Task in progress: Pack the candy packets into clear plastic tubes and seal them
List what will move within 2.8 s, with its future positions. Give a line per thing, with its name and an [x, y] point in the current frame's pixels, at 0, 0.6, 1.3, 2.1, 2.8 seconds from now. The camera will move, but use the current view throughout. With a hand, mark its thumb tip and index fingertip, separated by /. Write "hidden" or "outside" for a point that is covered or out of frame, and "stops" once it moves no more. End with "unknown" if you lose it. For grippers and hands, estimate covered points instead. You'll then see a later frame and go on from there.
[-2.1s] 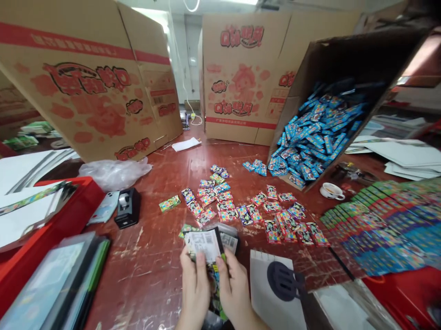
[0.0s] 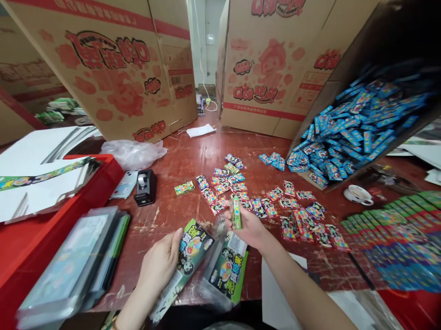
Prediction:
clear sleeve with green-black label: [183, 268] [192, 280] [198, 277] [193, 274] [146, 268]
green candy packet: [236, 213] [228, 224] [227, 244] [186, 243] [155, 242]
left hand: [181, 234]/[184, 244] [197, 243]/[196, 257] [199, 246]/[194, 263] [187, 236]/[190, 246] [170, 245]/[175, 239]
right hand: [237, 200]/[227, 212] [231, 221]/[233, 210] [227, 235]/[224, 234] [223, 228]/[224, 230] [218, 214]/[227, 198]

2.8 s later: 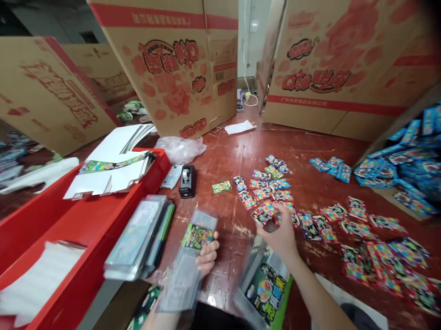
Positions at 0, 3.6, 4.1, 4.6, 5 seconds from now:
clear sleeve with green-black label: [189, 259] hidden hidden hidden [229, 284]
purple candy packet: hidden [273, 156] [291, 168] [320, 187] [322, 263]
bunch of blue candy packets: [331, 168] [320, 186] [358, 199] stops
bunch of mixed-color candy packets: [276, 176] [276, 176] [276, 176] [303, 185] [320, 202]
right hand: [260, 222]/[271, 205] [317, 185]/[316, 176] unknown

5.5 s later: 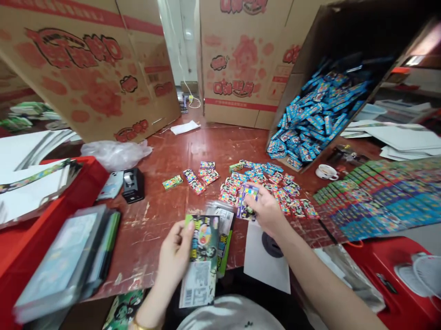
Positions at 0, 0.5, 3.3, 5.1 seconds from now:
clear sleeve with green-black label: [201, 259] [206, 266] [182, 243] hidden
purple candy packet: [248, 202] [221, 209] [184, 219] hidden
left hand: [194, 227]/[194, 226] [205, 237]/[209, 231] [204, 211]/[209, 208] unknown
right hand: [241, 199]/[244, 185] [212, 202]/[213, 196] [280, 184]/[281, 185] [278, 125]/[284, 116]

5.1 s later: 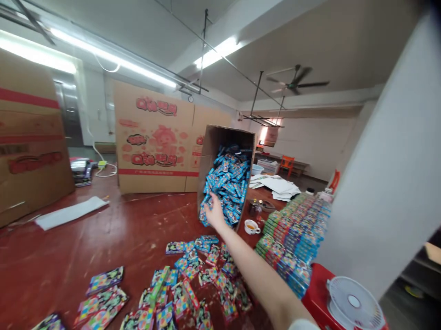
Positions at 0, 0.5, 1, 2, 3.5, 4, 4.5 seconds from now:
blue candy packet: [209, 201] [213, 221] [191, 314] hidden hidden hidden outside
right hand: [204, 205]/[207, 195] [219, 224]/[220, 218] [205, 308]/[209, 281] unknown

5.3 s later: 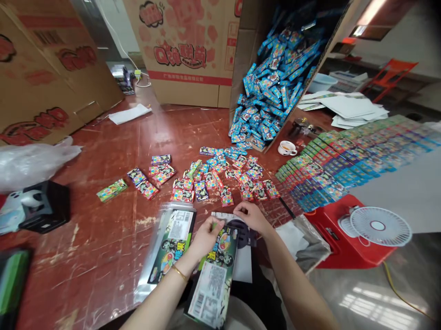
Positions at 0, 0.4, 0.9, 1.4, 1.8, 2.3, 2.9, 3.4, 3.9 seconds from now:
clear sleeve with green-black label: [216, 270] [215, 272] [215, 273] [213, 274] [210, 273] [195, 237] outside outside outside
left hand: [224, 221]/[221, 228] [224, 221]/[221, 228] [223, 222]/[221, 228] [219, 219]/[219, 226] [214, 213]/[218, 220] [168, 214]/[155, 200] [165, 296]/[161, 272] [149, 284]/[144, 282] [155, 278]/[159, 264]
right hand: [236, 212]/[234, 214] [234, 214]/[237, 209] [230, 215]/[233, 206] [234, 210]/[244, 194] [223, 218]/[234, 195] [211, 254]/[219, 209] [195, 234]/[207, 210] [177, 268]/[190, 243] [171, 271]/[192, 230]

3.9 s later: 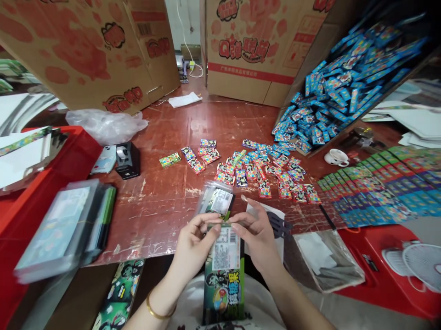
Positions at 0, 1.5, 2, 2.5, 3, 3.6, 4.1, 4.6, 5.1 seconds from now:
clear sleeve with green-black label: [224, 272] [229, 256] [373, 161] hidden hidden hidden hidden hidden hidden
clear sleeve with green-black label: [216, 209] [216, 209] [216, 209] [216, 209] [215, 215] [213, 233] [213, 250] [217, 228] [221, 210]
left hand: [222, 224]/[221, 217] [228, 212]/[214, 204] unknown
right hand: [234, 224]/[247, 201] [232, 213]/[221, 214] [378, 185]/[373, 167] [293, 183]/[289, 178] [211, 196]/[219, 195] [229, 213]/[226, 217] [233, 213]/[228, 213] [229, 203]/[237, 208] [229, 205]/[227, 195]

